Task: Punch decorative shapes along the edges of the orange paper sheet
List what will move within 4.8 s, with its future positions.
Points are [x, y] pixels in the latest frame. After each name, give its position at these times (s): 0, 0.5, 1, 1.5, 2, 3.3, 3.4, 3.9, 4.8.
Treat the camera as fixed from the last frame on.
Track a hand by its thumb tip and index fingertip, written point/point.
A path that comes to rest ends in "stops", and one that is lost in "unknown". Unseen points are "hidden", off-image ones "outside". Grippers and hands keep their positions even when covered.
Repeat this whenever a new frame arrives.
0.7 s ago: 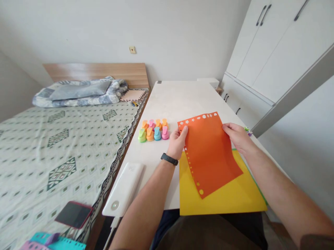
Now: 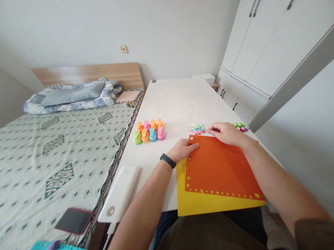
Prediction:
small purple craft punch: [220, 127] [220, 127] [221, 127] [216, 124] [204, 132] [198, 133] [199, 134] stops
right hand: [210, 132]/[208, 134] [227, 122]/[227, 121] [220, 127]/[223, 125] [217, 124]/[216, 123] [204, 134]/[205, 131] [198, 138]/[196, 132] [198, 138]/[196, 132] [200, 136]/[197, 133] [199, 141]/[195, 134]

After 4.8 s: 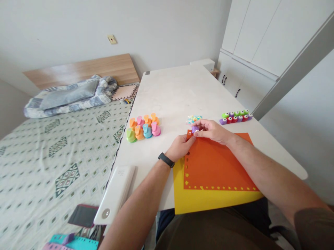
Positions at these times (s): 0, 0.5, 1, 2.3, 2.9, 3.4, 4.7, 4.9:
small purple craft punch: [195, 129] [195, 130] [194, 130] [195, 131] [194, 130] [196, 125] [200, 123] [200, 123]
left hand: [197, 135]/[194, 145] [197, 136]/[194, 145] [197, 136]/[194, 145] [199, 136]/[194, 139] [199, 137]/[194, 138] [196, 137]/[193, 139] [196, 139]/[190, 144] [199, 142]/[196, 139]
right hand: [194, 135]/[191, 127] [195, 135]/[190, 128] [193, 135]/[190, 130] [196, 136]/[193, 135] [193, 134]/[191, 131] [196, 122]/[195, 126] [198, 119]/[197, 122] [198, 119]/[198, 122]

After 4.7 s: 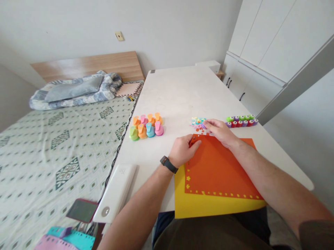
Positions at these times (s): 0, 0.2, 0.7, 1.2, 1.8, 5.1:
left hand: [200, 141]/[194, 147] [203, 145]/[199, 142] [206, 148]/[202, 144] [205, 149]/[202, 143] [194, 189]/[193, 171] [104, 219]/[95, 219]

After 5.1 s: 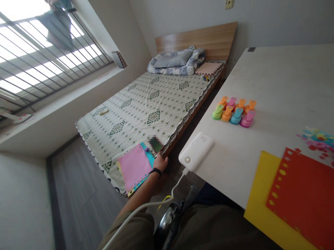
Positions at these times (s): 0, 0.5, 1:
left hand: [167, 157]/[163, 153] [182, 176]/[176, 179] unknown

